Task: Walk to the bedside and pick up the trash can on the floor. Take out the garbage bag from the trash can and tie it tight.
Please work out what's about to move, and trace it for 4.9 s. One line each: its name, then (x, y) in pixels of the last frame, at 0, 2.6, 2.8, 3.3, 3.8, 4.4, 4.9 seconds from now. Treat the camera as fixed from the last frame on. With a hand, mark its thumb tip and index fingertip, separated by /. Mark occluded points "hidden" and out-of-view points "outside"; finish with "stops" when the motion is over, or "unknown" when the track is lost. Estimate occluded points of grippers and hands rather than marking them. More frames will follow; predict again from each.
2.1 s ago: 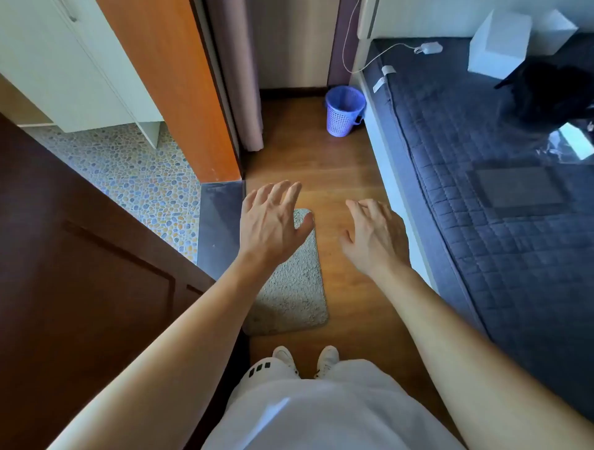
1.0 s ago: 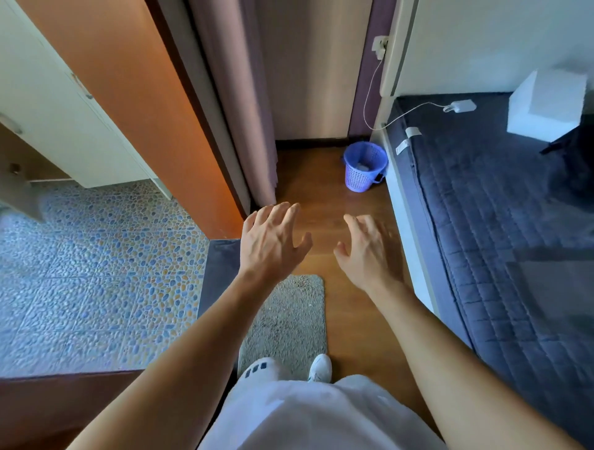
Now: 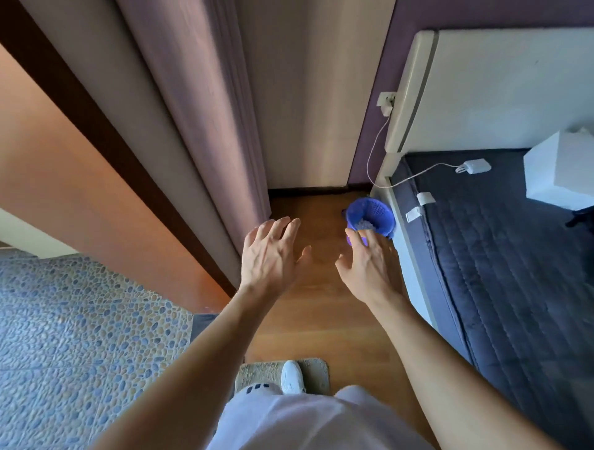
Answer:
blue plastic garbage bag: (369, 218) (369, 218) (369, 218) (369, 218) (369, 218) (370, 210) (363, 202)
left hand: (307, 248)/(293, 222) (355, 183)/(354, 177) (355, 205)/(355, 198) (363, 228)/(365, 221) (364, 231)/(365, 226) (365, 233)/(365, 227) (361, 219)/(362, 214)
right hand: (341, 259)/(349, 236) (379, 201)/(386, 201) (376, 216)/(382, 216) (379, 228)/(387, 225) (385, 238)/(380, 242) (391, 219)/(386, 221) (376, 204)/(373, 203)

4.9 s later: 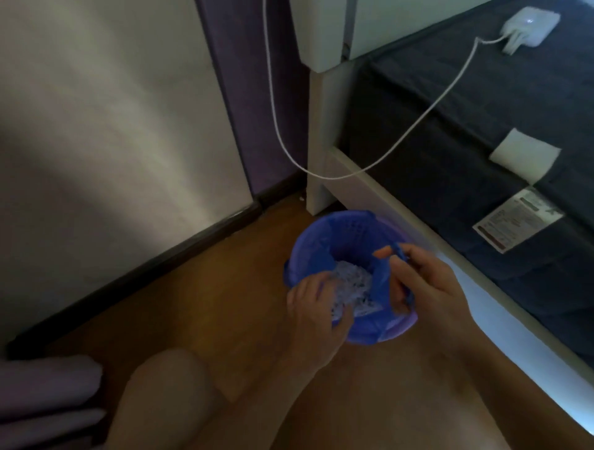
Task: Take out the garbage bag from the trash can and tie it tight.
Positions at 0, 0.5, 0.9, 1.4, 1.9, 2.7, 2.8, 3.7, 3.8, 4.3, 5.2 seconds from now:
blue plastic garbage bag: (351, 279) (330, 279) (340, 278) (347, 278) (349, 278) (361, 258) (363, 264) (350, 279) (347, 275) (347, 282) (359, 289)
left hand: (350, 305)/(339, 282) (286, 259)/(290, 271) (272, 239)/(277, 249) (311, 214)/(313, 228) (292, 200)/(303, 209) (324, 170)/(339, 183) (350, 177)/(360, 191) (319, 213)/(324, 232) (296, 203)/(302, 221) (315, 206)/(315, 228) (356, 261)/(362, 246)
right hand: (396, 258)/(376, 255) (361, 272)/(351, 278) (380, 259)/(369, 263) (406, 227)/(386, 233) (434, 216)/(407, 223) (437, 209)/(447, 161) (400, 222)/(425, 159) (438, 201)/(404, 202) (452, 212)/(428, 206) (383, 246)/(375, 253) (369, 268)/(374, 259)

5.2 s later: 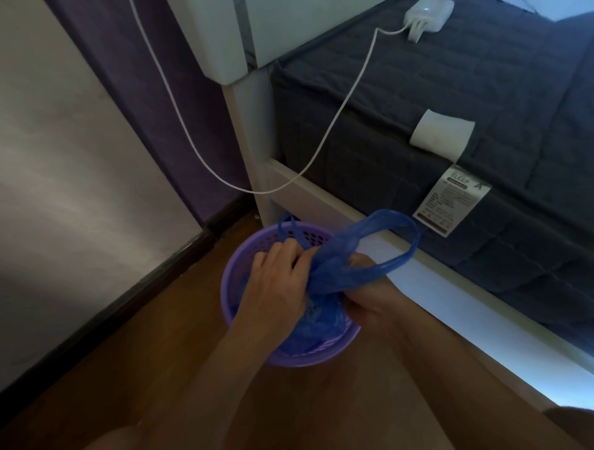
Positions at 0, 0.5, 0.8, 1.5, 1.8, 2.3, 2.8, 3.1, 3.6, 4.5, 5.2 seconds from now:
blue plastic garbage bag: (316, 306) (315, 308) (312, 315) (315, 304) (311, 305) (310, 308) (306, 311) (299, 307) (306, 305) (296, 309) (295, 308)
left hand: (307, 276)/(311, 258) (308, 287)/(306, 271) (312, 294)/(323, 264) (322, 290)/(327, 262) (313, 280)/(314, 256) (317, 282)/(311, 283) (306, 272)/(312, 276) (294, 260)/(301, 274) (307, 257)/(320, 273) (269, 279)/(273, 295) (229, 277)/(222, 291)
right hand: (323, 280)/(323, 271) (345, 276)/(328, 213) (310, 298)/(307, 235) (321, 238)/(316, 250) (321, 238)/(310, 248) (318, 243)/(309, 256) (320, 290)/(307, 294) (308, 291)/(308, 258) (320, 270)/(315, 255) (341, 280)/(335, 285) (391, 284)/(404, 305)

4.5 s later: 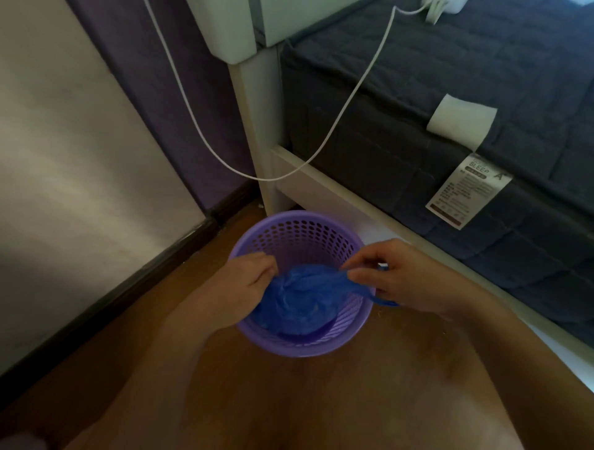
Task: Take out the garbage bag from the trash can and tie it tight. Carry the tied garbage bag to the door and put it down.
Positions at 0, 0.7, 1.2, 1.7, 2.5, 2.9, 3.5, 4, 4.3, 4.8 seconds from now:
blue plastic garbage bag: (301, 299) (299, 298) (298, 299) (299, 297) (302, 21) hidden hidden hidden hidden hidden
left hand: (274, 267)/(277, 284) (233, 265)/(225, 279) (241, 284)/(235, 284) (252, 241)/(255, 261) outside/(206, 5) unknown
right hand: (348, 270)/(341, 276) (398, 277)/(411, 298) (385, 250)/(399, 275) (377, 241)/(383, 264) outside unknown

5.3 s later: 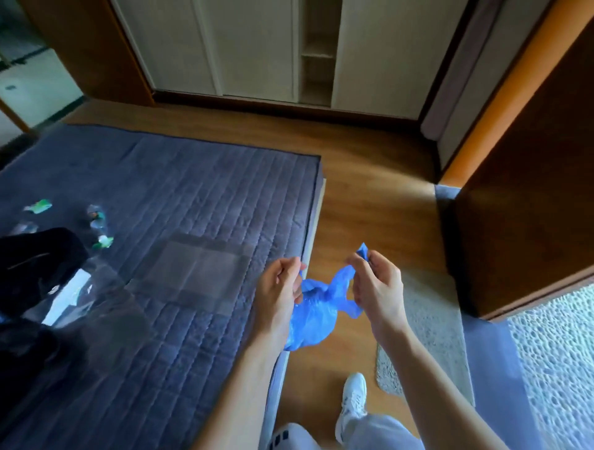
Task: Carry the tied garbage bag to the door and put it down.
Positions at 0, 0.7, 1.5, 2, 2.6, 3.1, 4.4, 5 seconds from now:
blue plastic garbage bag: (313, 314) (380, 216) (402, 132) (388, 76) (379, 63) (380, 35) (280, 26) (234, 9)
left hand: (298, 259)/(304, 272) (357, 182)/(361, 190) (389, 105)/(391, 110) (377, 66)/(378, 69) (374, 45)/(374, 46) (366, 30)/(369, 29) (259, 16)/(264, 22) (222, 12)/(226, 11)
right hand: (350, 259)/(366, 279) (398, 181)/(416, 188) (418, 104)/(430, 110) (408, 60)/(413, 71) (395, 43)/(397, 50) (390, 20)/(393, 29) (271, 12)/(276, 11) (228, 0)/outside

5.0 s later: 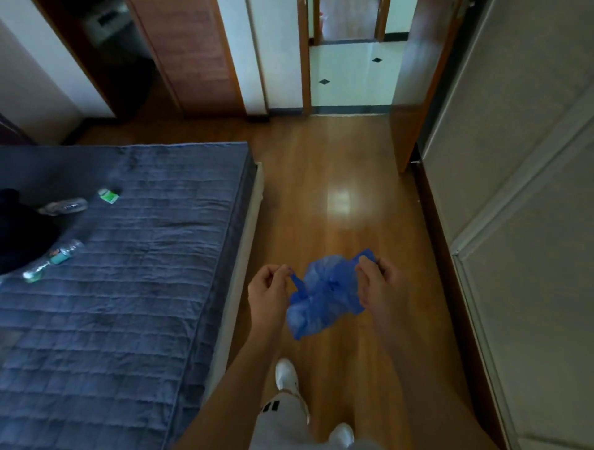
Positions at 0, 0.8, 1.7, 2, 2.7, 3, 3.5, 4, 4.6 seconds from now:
blue plastic garbage bag: (324, 295) (284, 151) (300, 80) (301, 62) (272, 33) (269, 27) (279, 13) (278, 3) (266, 17)
left hand: (285, 271)/(291, 280) (264, 137)/(268, 142) (283, 68)/(286, 72) (283, 57)/(287, 59) (261, 27)/(264, 27) (258, 20)/(260, 19) (267, 5)/(270, 4) outside (260, 15)/(261, 16)
right hand: (359, 259)/(363, 278) (312, 131)/(308, 141) (317, 64)/(317, 66) (320, 48)/(318, 50) (286, 22)/(283, 26) (283, 15)/(280, 19) outside/(284, 3) outside (274, 11)/(273, 12)

